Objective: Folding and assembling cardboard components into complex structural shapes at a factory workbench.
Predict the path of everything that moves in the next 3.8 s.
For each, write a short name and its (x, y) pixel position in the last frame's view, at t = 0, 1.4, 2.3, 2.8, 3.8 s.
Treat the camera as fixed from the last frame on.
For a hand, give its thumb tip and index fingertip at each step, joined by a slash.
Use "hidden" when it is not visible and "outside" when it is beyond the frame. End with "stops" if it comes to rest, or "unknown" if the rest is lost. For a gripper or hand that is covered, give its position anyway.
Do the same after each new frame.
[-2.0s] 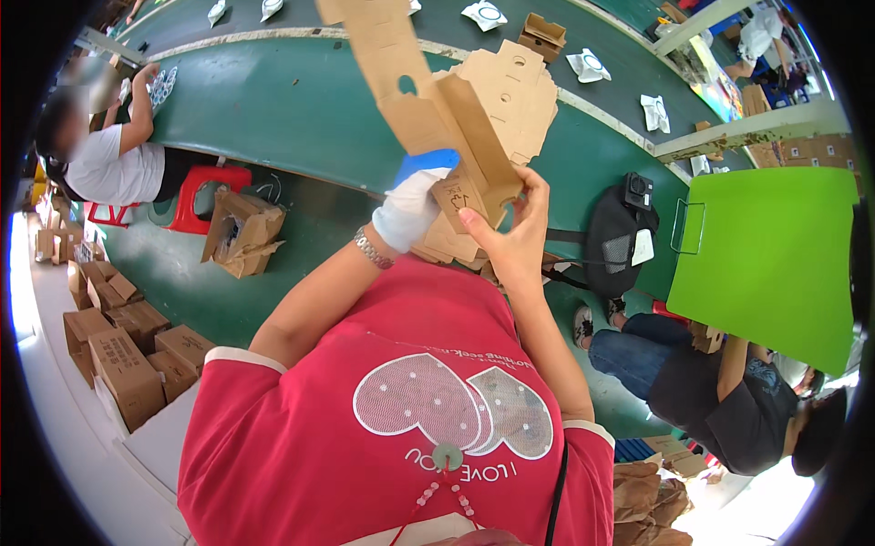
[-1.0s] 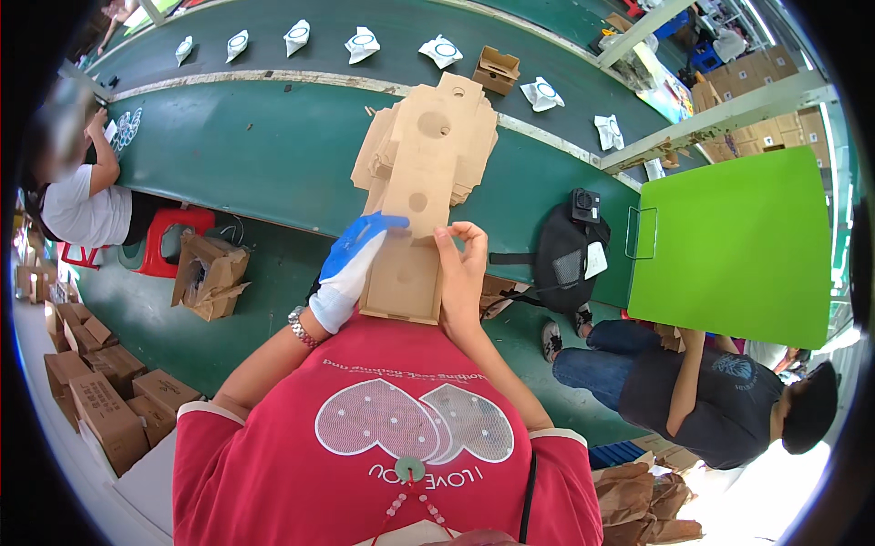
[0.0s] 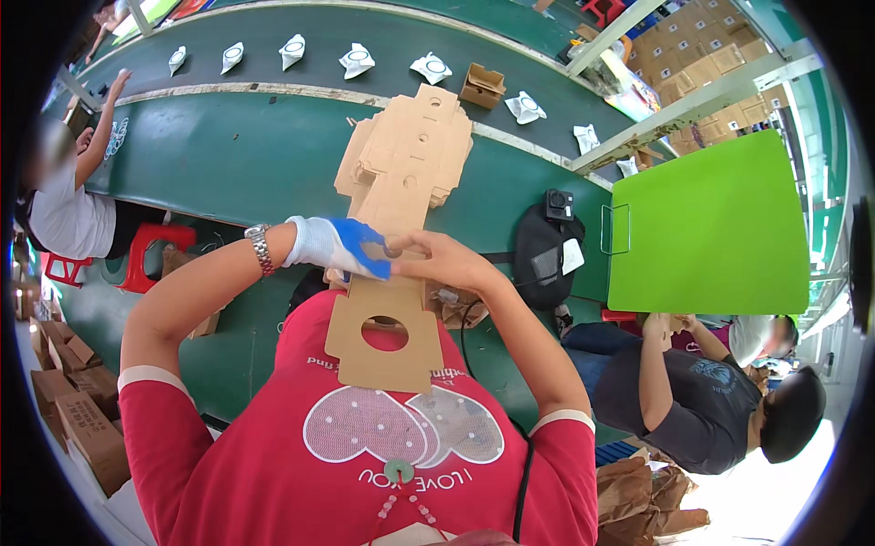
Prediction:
brown die-cut cardboard box: (384, 307) (370, 192) (378, 212) (366, 226) (390, 10)
left hand: (387, 279)/(382, 259) (406, 241)/(373, 183) (367, 228)/(374, 205) (373, 235)/(379, 221) (369, 22)/(365, 31)
right hand: (393, 269)/(393, 246) (405, 218)/(422, 217) (395, 214)/(394, 210) (398, 243)/(399, 223) (437, 229)/(448, 229)

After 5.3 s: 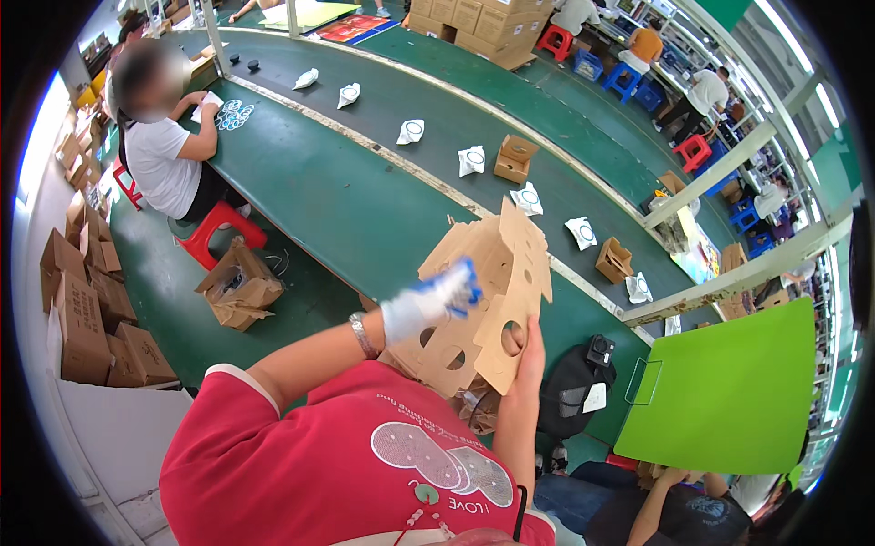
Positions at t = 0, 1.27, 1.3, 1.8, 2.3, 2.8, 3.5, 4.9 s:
brown die-cut cardboard box: (511, 293) (447, 371) (447, 370) (440, 369) (438, 371) (444, 373) (455, 381) (473, 312)
left hand: (457, 260)/(473, 278) (469, 312)/(468, 263) (471, 308)/(471, 261) (446, 318)/(454, 325) (435, 320)/(444, 311) (447, 338)/(460, 321) (460, 327)/(457, 318) (443, 311)/(463, 303)
right hand: (531, 315)/(517, 341) (481, 334)/(498, 302) (484, 328)/(500, 298) (486, 332)/(471, 326) (481, 345)/(478, 335) (463, 349)/(463, 330) (467, 337)/(480, 334) (496, 336)/(501, 310)

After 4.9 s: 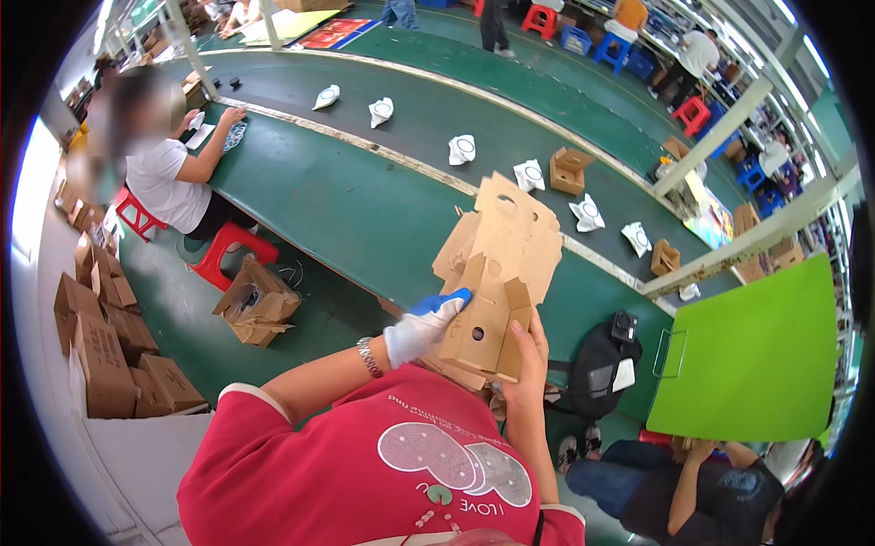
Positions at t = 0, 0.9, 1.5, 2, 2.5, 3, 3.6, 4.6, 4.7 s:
brown die-cut cardboard box: (492, 300) (484, 327) (461, 394) (489, 290) (511, 283) (482, 280) (486, 283) (487, 295) (486, 298)
left hand: (462, 304)/(481, 292) (470, 330)/(468, 293) (472, 341)/(471, 329) (459, 263)/(468, 253) (495, 329)/(498, 257) (486, 326)/(486, 265) (491, 328)/(493, 269) (473, 308)/(479, 297) (474, 310)/(478, 300)
right hand: (518, 323)/(520, 296) (501, 330)/(509, 323) (484, 341)/(479, 335) (496, 300)/(496, 306) (489, 304)/(500, 298) (492, 298)/(503, 298) (503, 301)/(512, 301) (490, 322)/(506, 302) (491, 319)/(505, 306)

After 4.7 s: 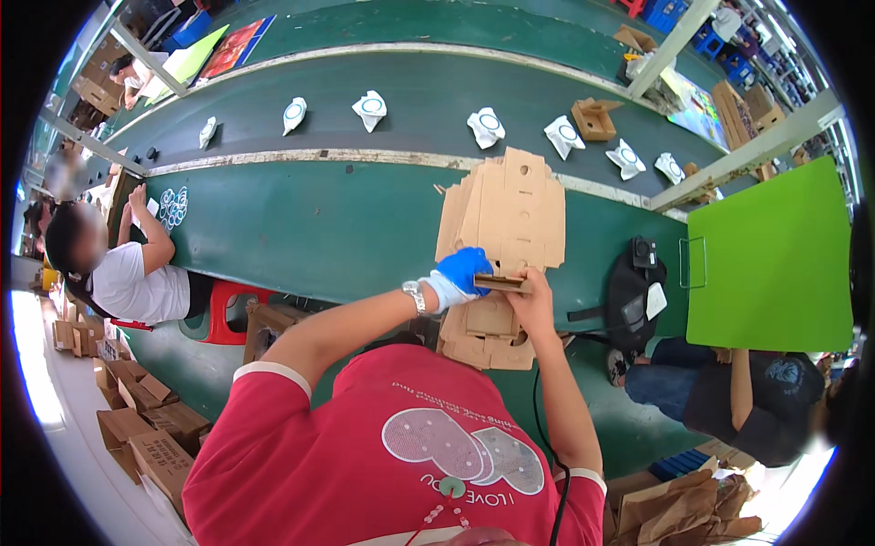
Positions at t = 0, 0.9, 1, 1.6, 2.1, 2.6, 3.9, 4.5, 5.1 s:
brown die-cut cardboard box: (498, 298) (457, 91) (489, 138) stops
brown die-cut cardboard box: hidden (514, 244) (514, 244) (506, 244) (509, 261) (527, 269) (446, 354) (448, 356) (454, 372)
left hand: (485, 290)/(486, 279) (419, 126)/(418, 130) (396, 114)/(396, 115) (476, 316)/(468, 298) (505, 311)/(487, 305) (471, 244)/(497, 251) (442, 286)/(451, 263) (439, 291)/(435, 266) (463, 318)/(469, 275)
right hand: (506, 294)/(516, 277) (510, 313)/(546, 299) (491, 323)/(530, 304) (517, 319)/(519, 307) (537, 318)/(527, 316) (558, 265)/(556, 298) (497, 274)/(469, 266) (485, 295)/(487, 277) (471, 319)/(471, 293)

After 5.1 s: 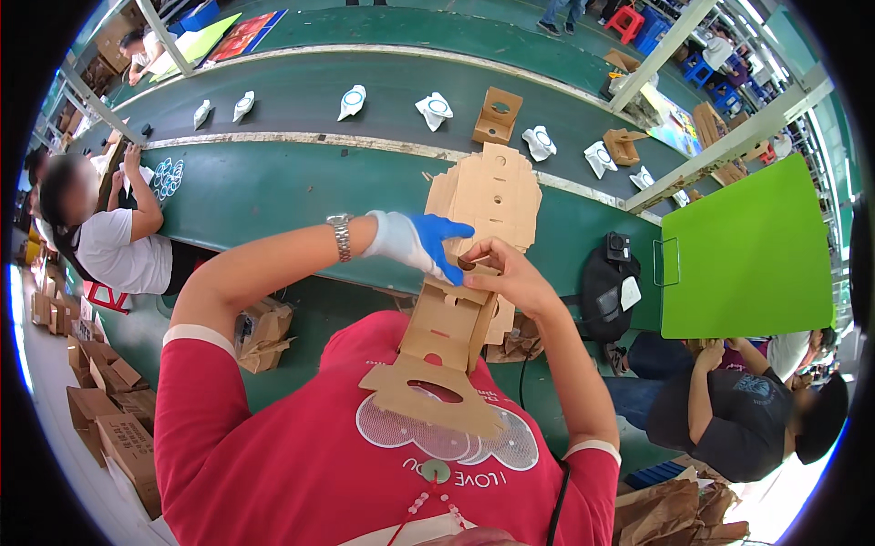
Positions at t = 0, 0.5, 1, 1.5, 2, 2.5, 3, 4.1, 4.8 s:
brown die-cut cardboard box: (448, 328) (454, 328) (419, 210) (427, 210) (400, 267) (426, 260) (439, 296) (455, 248) (464, 246)
left hand: (458, 277)/(463, 245) (463, 265)/(459, 258) (450, 286)/(458, 233) (421, 248)/(437, 226) (381, 281)/(380, 240) (411, 246)/(398, 216) (422, 260)/(427, 274) (413, 295)/(397, 244) (485, 279)/(464, 225)
right hand: (466, 280)/(466, 259) (476, 265)/(481, 250) (473, 262)/(473, 261) (454, 297)/(490, 249) (434, 281)/(431, 259) (457, 250)/(469, 252) (483, 271)/(467, 281) (477, 251)/(492, 247) (482, 256)/(494, 253)

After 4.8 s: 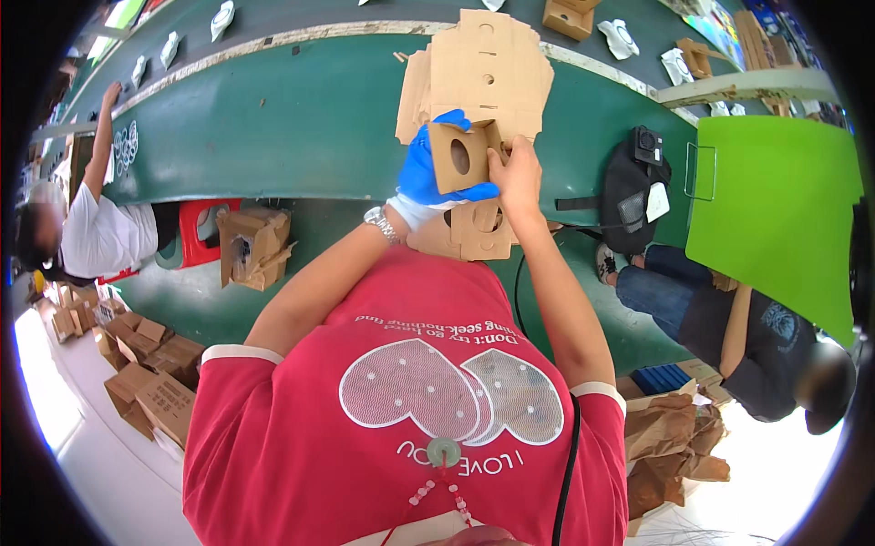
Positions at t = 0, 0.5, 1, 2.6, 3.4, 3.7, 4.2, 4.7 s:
brown die-cut cardboard box: (466, 156) (448, 203) (460, 196) outside stops
brown die-cut cardboard box: hidden hidden hidden (453, 109) (473, 50) (455, 66) (462, 124) (452, 158)
left hand: (496, 193)/(466, 122) (444, 189)/(441, 133) (458, 172)/(449, 154) (440, 193)/(419, 173) (437, 173)/(385, 143) (435, 171)/(426, 170) (289, 59)/(386, 64) (403, 152)/(409, 126)
right hand: (492, 152)/(506, 149) (466, 167)/(472, 156) (479, 183)/(485, 166) (485, 191)/(484, 194) (461, 163)/(476, 167) (457, 154)/(454, 174) (515, 145)/(501, 182) (553, 113)/(511, 91)

